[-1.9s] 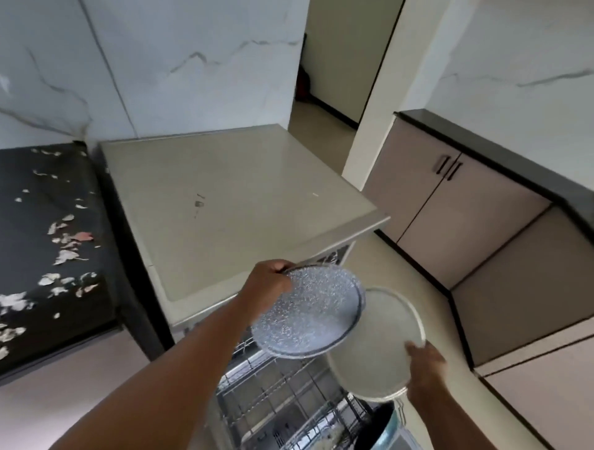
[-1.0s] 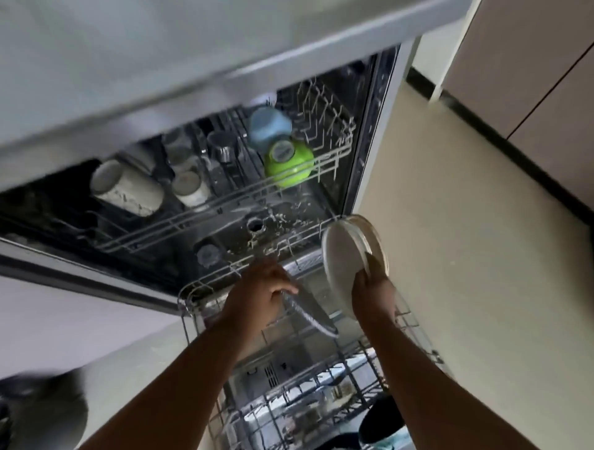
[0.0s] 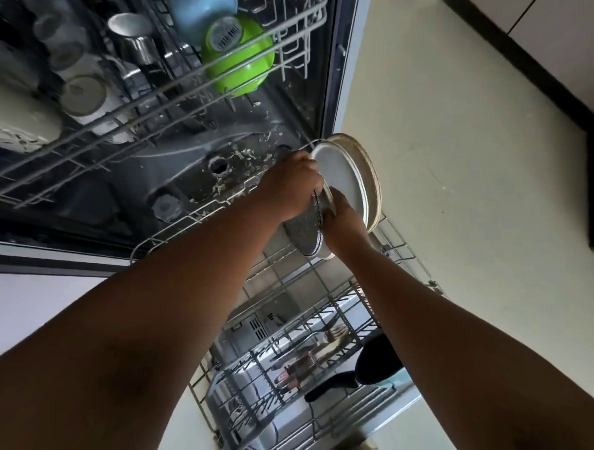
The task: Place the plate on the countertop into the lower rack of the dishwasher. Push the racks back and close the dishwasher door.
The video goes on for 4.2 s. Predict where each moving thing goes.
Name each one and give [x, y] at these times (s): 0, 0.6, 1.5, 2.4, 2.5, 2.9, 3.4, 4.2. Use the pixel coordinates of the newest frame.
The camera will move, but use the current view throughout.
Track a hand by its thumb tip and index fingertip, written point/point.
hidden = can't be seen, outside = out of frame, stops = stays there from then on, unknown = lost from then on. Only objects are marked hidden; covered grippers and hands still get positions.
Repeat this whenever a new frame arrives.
speckled dark gray plate: [303, 221] [302, 234] [204, 118] [204, 118] [204, 118] hidden hidden hidden
white plate: [325, 215] [321, 210] [212, 120] [212, 120] [212, 120] hidden hidden hidden
lower wire dishwasher rack: [288, 297] [288, 297] [288, 291] [234, 197] [229, 188] [214, 173] [217, 169] [217, 169]
stainless steel dishwasher door: [297, 329] [297, 329] [297, 329] [297, 329] [297, 329] [297, 329] [297, 329] [305, 315]
left hand: [302, 188]/[318, 191] [293, 223]/[313, 182] [207, 426]/[241, 424] [172, 281]/[159, 275] [187, 276]/[147, 262] [206, 275]/[181, 237] [199, 292]/[186, 256] outside
right hand: [328, 208]/[331, 185] [341, 225]/[341, 210] [439, 338]/[417, 343] [326, 194]/[310, 198] [310, 187]/[297, 185] [283, 158]/[271, 160] [292, 182]/[289, 182] [418, 373]/[444, 369]

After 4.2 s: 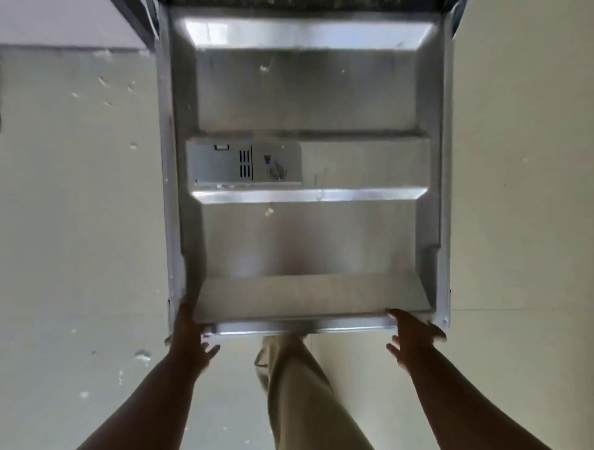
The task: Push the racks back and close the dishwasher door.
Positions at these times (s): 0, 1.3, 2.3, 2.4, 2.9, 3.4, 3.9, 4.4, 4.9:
stainless steel dishwasher door: [308, 181] hidden hidden hidden hidden hidden outside outside outside

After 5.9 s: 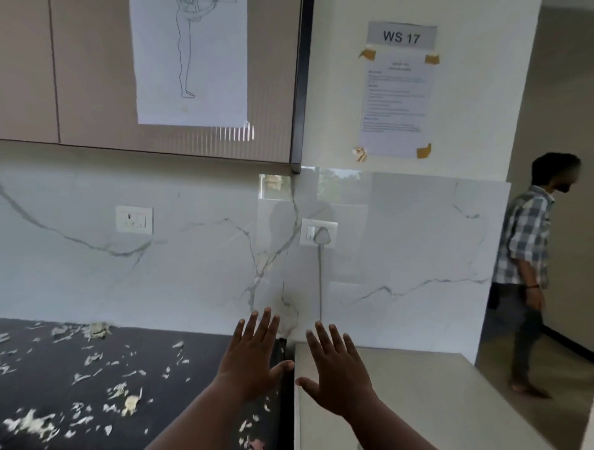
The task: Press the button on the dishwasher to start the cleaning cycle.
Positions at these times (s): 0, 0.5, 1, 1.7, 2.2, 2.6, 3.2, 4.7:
left hand: [291, 362]/[272, 330] [287, 295]/[270, 273] [287, 304]/[269, 287] [284, 325]/[262, 304] outside/[280, 396] outside outside outside
right hand: [298, 388]/[314, 355] [300, 295]/[313, 263] [304, 266]/[313, 240] [305, 289]/[309, 260] [320, 429]/[325, 374] outside outside outside

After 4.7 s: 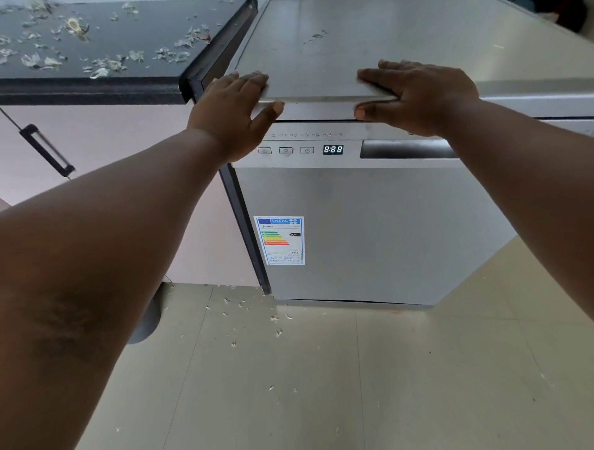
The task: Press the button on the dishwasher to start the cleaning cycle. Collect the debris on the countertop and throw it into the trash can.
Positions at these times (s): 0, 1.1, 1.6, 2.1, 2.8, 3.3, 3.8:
bunch of garlic and onion peels: [130, 54] [130, 54] [130, 54] [130, 54] [130, 54] [130, 54] [88, 77]
left hand: [278, 103]/[262, 75] [281, 112]/[260, 65] [282, 109]/[263, 70] [271, 98]/[262, 66] [66, 7]/[83, 3] [8, 11]/outside [34, 20]/[43, 20]
right hand: [357, 107]/[361, 66] [356, 108]/[364, 66] [359, 109]/[364, 66] [340, 116]/[370, 64] [147, 42]/[227, 29] [118, 11]/[183, 13] [43, 41]/[106, 25]

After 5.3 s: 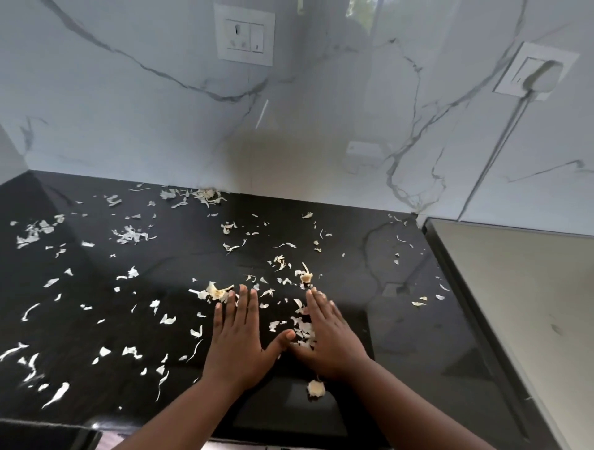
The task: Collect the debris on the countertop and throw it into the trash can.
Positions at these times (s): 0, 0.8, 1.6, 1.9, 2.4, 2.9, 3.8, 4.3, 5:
bunch of garlic and onion peels: [301, 325] [302, 310] [302, 310] [302, 310] [302, 310] [302, 310] [302, 310] [302, 310] [306, 329]
left hand: [288, 333]/[246, 285] [408, 295]/[369, 261] [398, 285]/[366, 252] [397, 284]/[367, 251] [397, 284]/[367, 252] [388, 273]/[351, 247] [392, 274]/[349, 247] [400, 272]/[357, 246] [275, 343]/[245, 305]
right hand: [282, 341]/[310, 287] [387, 296]/[376, 272] [443, 269]/[434, 265] [445, 272]/[437, 270] [434, 260]/[434, 259] [403, 242]/[405, 226] [367, 248]/[356, 232] [395, 270]/[388, 254] [306, 314]/[317, 269]

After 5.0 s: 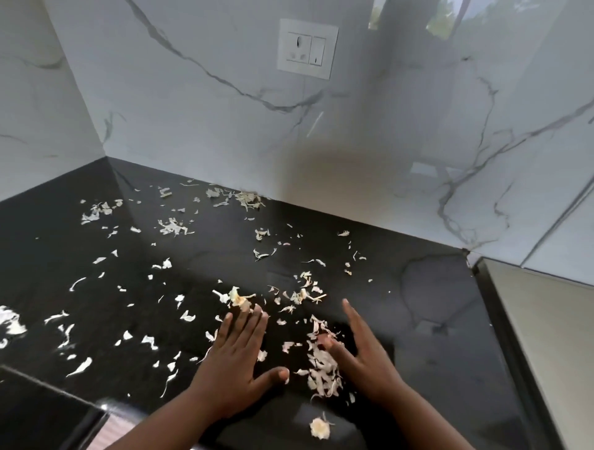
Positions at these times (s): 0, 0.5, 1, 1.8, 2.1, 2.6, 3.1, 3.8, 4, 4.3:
bunch of garlic and onion peels: [320, 357] [307, 334] [302, 322] [302, 322] [302, 322] [295, 325] stops
left hand: [285, 366]/[263, 317] [287, 368]/[261, 313] [286, 362]/[250, 312] [290, 357]/[256, 299] [292, 356]/[257, 299] [286, 355]/[253, 298] outside outside outside outside
right hand: [322, 345]/[343, 295] [275, 360]/[334, 304] [343, 259]/[358, 233] [348, 263]/[331, 248] [353, 284]/[358, 260] [310, 289]/[311, 272] [241, 423]/[234, 381] [137, 388]/[176, 315] outside outside

